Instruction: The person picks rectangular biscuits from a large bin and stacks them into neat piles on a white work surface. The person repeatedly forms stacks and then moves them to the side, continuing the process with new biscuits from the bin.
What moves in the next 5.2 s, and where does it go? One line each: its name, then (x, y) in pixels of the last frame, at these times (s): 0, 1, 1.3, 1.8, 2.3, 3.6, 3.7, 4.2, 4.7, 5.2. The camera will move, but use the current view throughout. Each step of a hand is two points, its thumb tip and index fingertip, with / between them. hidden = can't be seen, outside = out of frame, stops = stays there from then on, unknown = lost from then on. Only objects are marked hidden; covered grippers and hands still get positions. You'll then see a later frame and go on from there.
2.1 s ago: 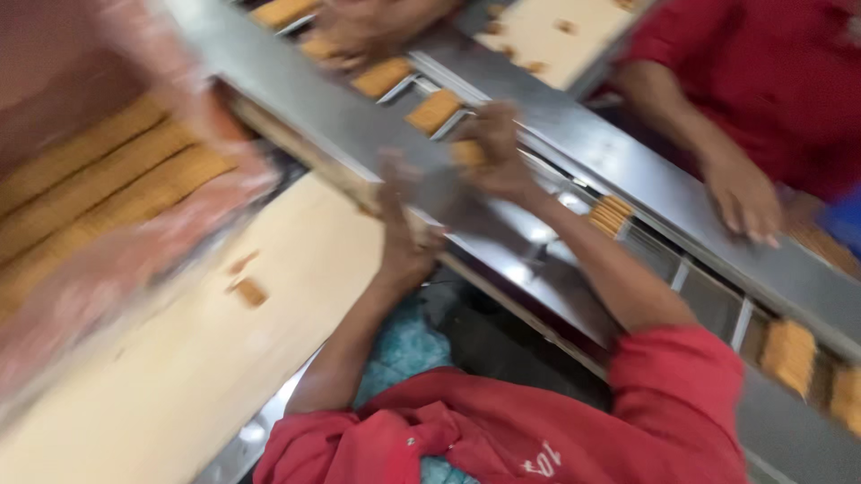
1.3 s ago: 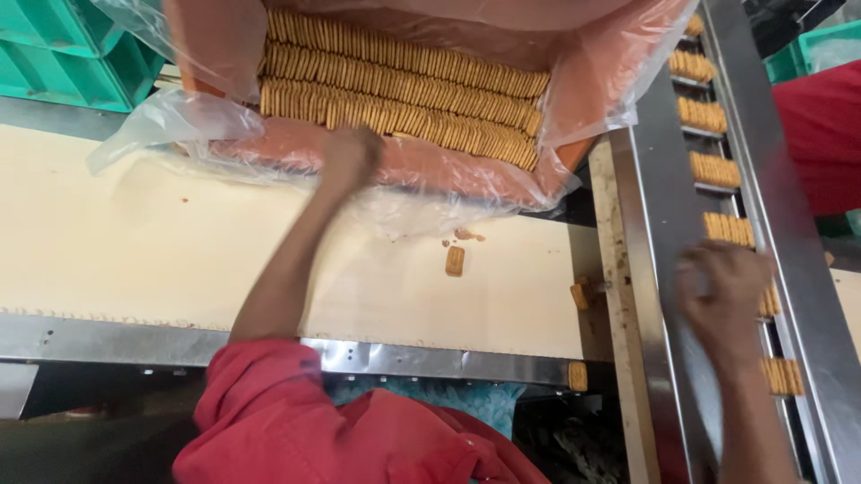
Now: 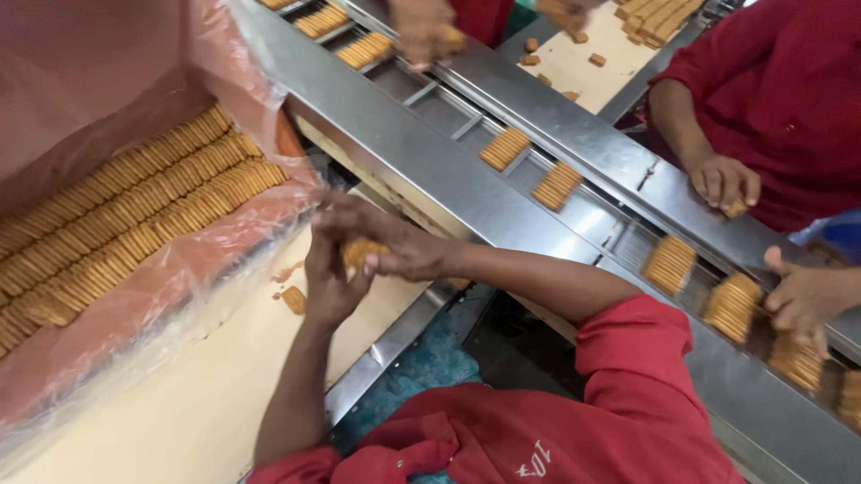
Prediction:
stack of biscuits: hidden (50, 290) (54, 275) (282, 248) (447, 169) hidden hidden hidden hidden hidden
stack of biscuits: hidden hidden hidden hidden hidden (174, 207) (322, 216) (504, 171) (511, 151) hidden
left hand: (372, 256)/(348, 218) (92, 267)/(65, 251) (109, 267)/(78, 256) (285, 261)/(257, 242) (436, 188)/(389, 124) (192, 205)/(166, 192) (318, 219)/(299, 187) (475, 181)/(446, 125) (215, 192)/(207, 177) (209, 203)/(188, 190)
right hand: (366, 258)/(320, 214) (444, 125)/(444, 119) (368, 150)/(361, 145) (300, 264)/(261, 214) (439, 187)/(435, 160) (364, 226)/(342, 189) (367, 230)/(342, 182) (500, 187)/(499, 159) (485, 156)/(482, 145) (371, 227)/(356, 220)

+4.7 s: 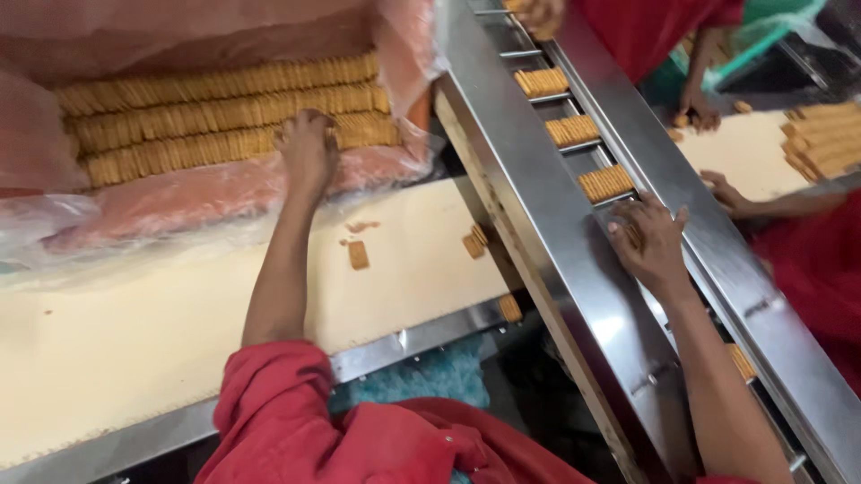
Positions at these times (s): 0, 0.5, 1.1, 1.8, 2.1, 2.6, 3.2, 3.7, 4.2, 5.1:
stack of biscuits: (307, 137) (296, 137) (510, 218) (586, 120) hidden hidden hidden hidden hidden hidden
stack of biscuits: hidden hidden hidden (352, 127) (348, 128) (490, 196) (630, 236) hidden hidden hidden
stack of biscuits: hidden hidden hidden hidden hidden hidden hidden (384, 118) (365, 152) (349, 250)
single rectangular biscuit: (358, 254) (358, 254) (358, 254) (358, 254) (358, 254) (358, 254) (358, 254) (358, 254) (358, 254) (389, 251)
left hand: (332, 138)/(332, 122) (320, 144)/(308, 125) (493, 203)/(487, 138) (373, 141)/(370, 120) (371, 136)/(360, 116) (495, 191)/(493, 135) (423, 115)/(421, 107) (403, 125)/(397, 105) (372, 175)/(372, 142) (377, 271)/(359, 248)
right hand: (603, 226)/(604, 213) (462, 243)/(452, 230) (494, 227)/(488, 192) (565, 115)/(574, 103) (454, 159)/(451, 144) (496, 201)/(484, 158) (622, 243)/(632, 221) (505, 240)/(500, 228) (508, 217)/(501, 207) (390, 264)/(391, 238)

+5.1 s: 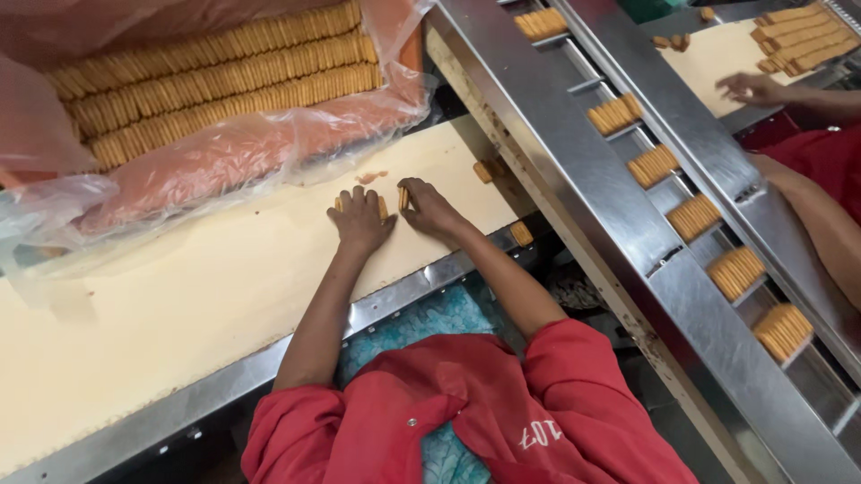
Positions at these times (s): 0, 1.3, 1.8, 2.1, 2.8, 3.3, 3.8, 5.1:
stack of biscuits: (361, 206) (650, 176) hidden hidden hidden hidden hidden hidden
stack of biscuits: hidden hidden hidden (90, 142) (114, 136) (163, 102) (534, 95) hidden
left hand: (391, 222)/(370, 203) (575, 192)/(577, 143) (207, 107)/(210, 96) (132, 150)/(112, 123) (167, 146)/(132, 117) (207, 111)/(165, 98) (525, 93)/(500, 34) (258, 92)/(234, 69)
right hand: (404, 213)/(401, 189) (630, 183)/(645, 165) (507, 151)/(499, 141) (456, 169)/(440, 154) (459, 176)/(441, 163) (472, 173)/(453, 149) (521, 110)/(511, 78) (408, 125)/(391, 88)

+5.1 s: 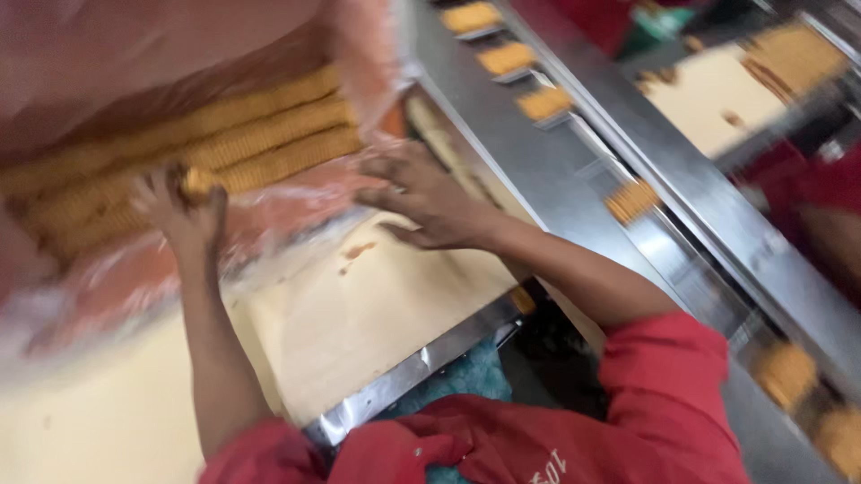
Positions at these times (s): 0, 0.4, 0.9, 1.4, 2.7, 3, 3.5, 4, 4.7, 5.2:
stack of biscuits: (199, 183) (460, 196) hidden hidden hidden hidden hidden hidden hidden hidden
stack of biscuits: hidden hidden hidden (209, 158) (592, 289) (528, 293) (530, 287) (603, 198) hidden hidden
stack of biscuits: hidden hidden hidden hidden hidden (246, 142) (276, 145) (393, 288) (489, 266) (460, 257)
left hand: (218, 190)/(189, 168) (441, 194)/(422, 115) (251, 150)/(243, 135) (240, 168)/(223, 145) (378, 168)/(376, 153) (266, 144)/(263, 127) (287, 150)/(283, 129) (395, 305)/(399, 277) (496, 274)/(470, 208) (349, 130)/(350, 121)
right hand: (380, 232)/(355, 200) (457, 217)/(445, 170) (541, 126)/(545, 117) (427, 182)/(424, 178) (566, 331)/(556, 312) (517, 344)/(496, 321) (508, 334)/(490, 310) (593, 211)/(594, 191) (488, 287)/(474, 221) (459, 270)/(449, 239)

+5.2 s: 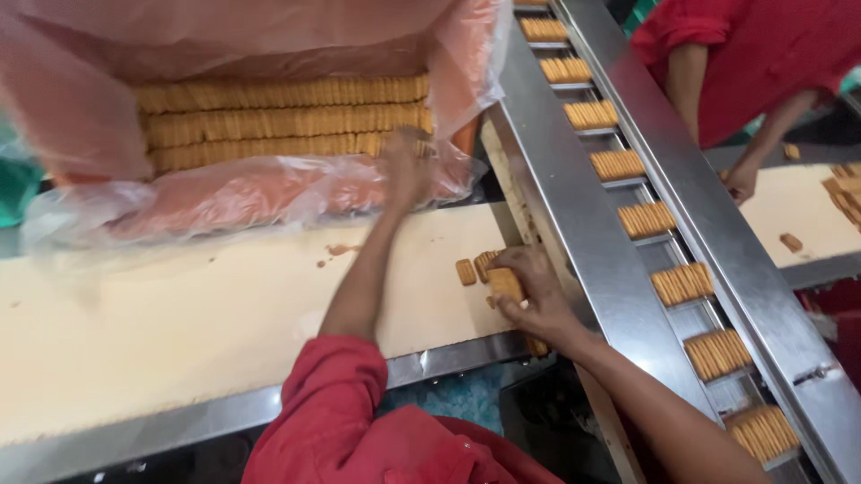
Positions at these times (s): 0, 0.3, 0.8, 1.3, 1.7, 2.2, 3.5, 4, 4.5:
stack of biscuits: (504, 285) (501, 282) (510, 273) (475, 302) (493, 329) (474, 287) hidden hidden hidden
stack of biscuits: hidden (386, 147) (407, 191) (391, 300) (388, 300) (372, 300) (560, 280) (627, 251) hidden
stack of biscuits: hidden hidden hidden hidden hidden hidden hidden (499, 283) (474, 265)
stack of biscuits: (487, 265) (487, 265) (487, 265) (487, 265) (487, 265) (487, 265) (487, 265) (487, 265) (402, 280)
small bunch of biscuits: hidden hidden hidden hidden hidden hidden hidden (470, 286) (435, 272)
left hand: (421, 145)/(424, 137) (405, 160)/(401, 139) (415, 202)/(403, 185) (402, 310)/(404, 275) (399, 311)/(388, 278) (382, 309)/(371, 289) (564, 279)/(548, 210) (470, 334)/(473, 313) (396, 290)/(397, 270)
right hand: (499, 298)/(497, 266) (495, 299)/(488, 269) (493, 300)/(485, 279) (452, 370)/(434, 355) (483, 367)/(473, 342) (467, 327)/(454, 303) (548, 306)/(547, 260) (609, 246)/(612, 232) (452, 262)/(451, 234)

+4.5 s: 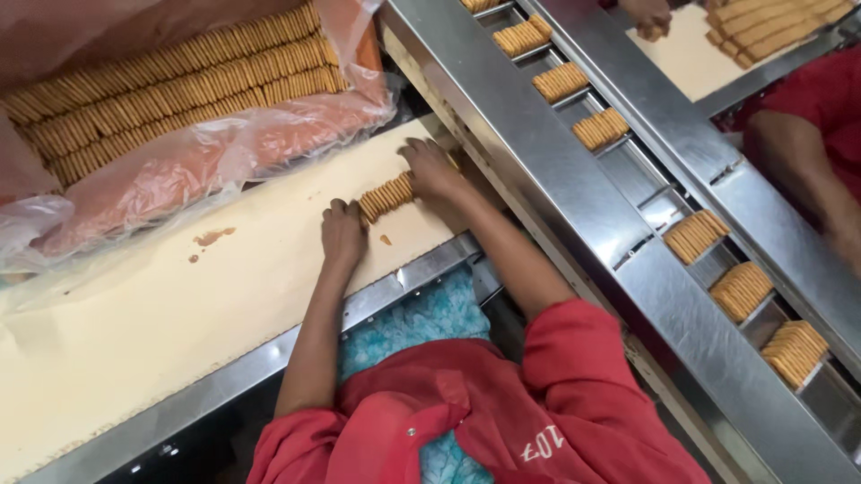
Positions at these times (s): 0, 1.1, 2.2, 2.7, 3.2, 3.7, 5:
stack of biscuits: (428, 175) (434, 140) hidden hidden hidden hidden hidden
stack of biscuits: (363, 210) (350, 229) (632, 168) hidden hidden hidden hidden
small bunch of biscuits: (393, 194) (353, 220) stops
stack of biscuits: hidden hidden hidden hidden (65, 120) (72, 124) (463, 184)
left hand: (361, 223)/(356, 203) (353, 242)/(342, 225) (590, 157)/(565, 94) (450, 161)/(452, 149) (108, 125)/(82, 94) (123, 127)/(89, 99) (466, 209)/(454, 163)
right hand: (407, 178)/(400, 151) (437, 165)/(424, 131) (574, 184)/(575, 147) (613, 176)/(610, 164) (453, 208)/(441, 193) (448, 202)/(437, 193) (478, 203)/(466, 144)

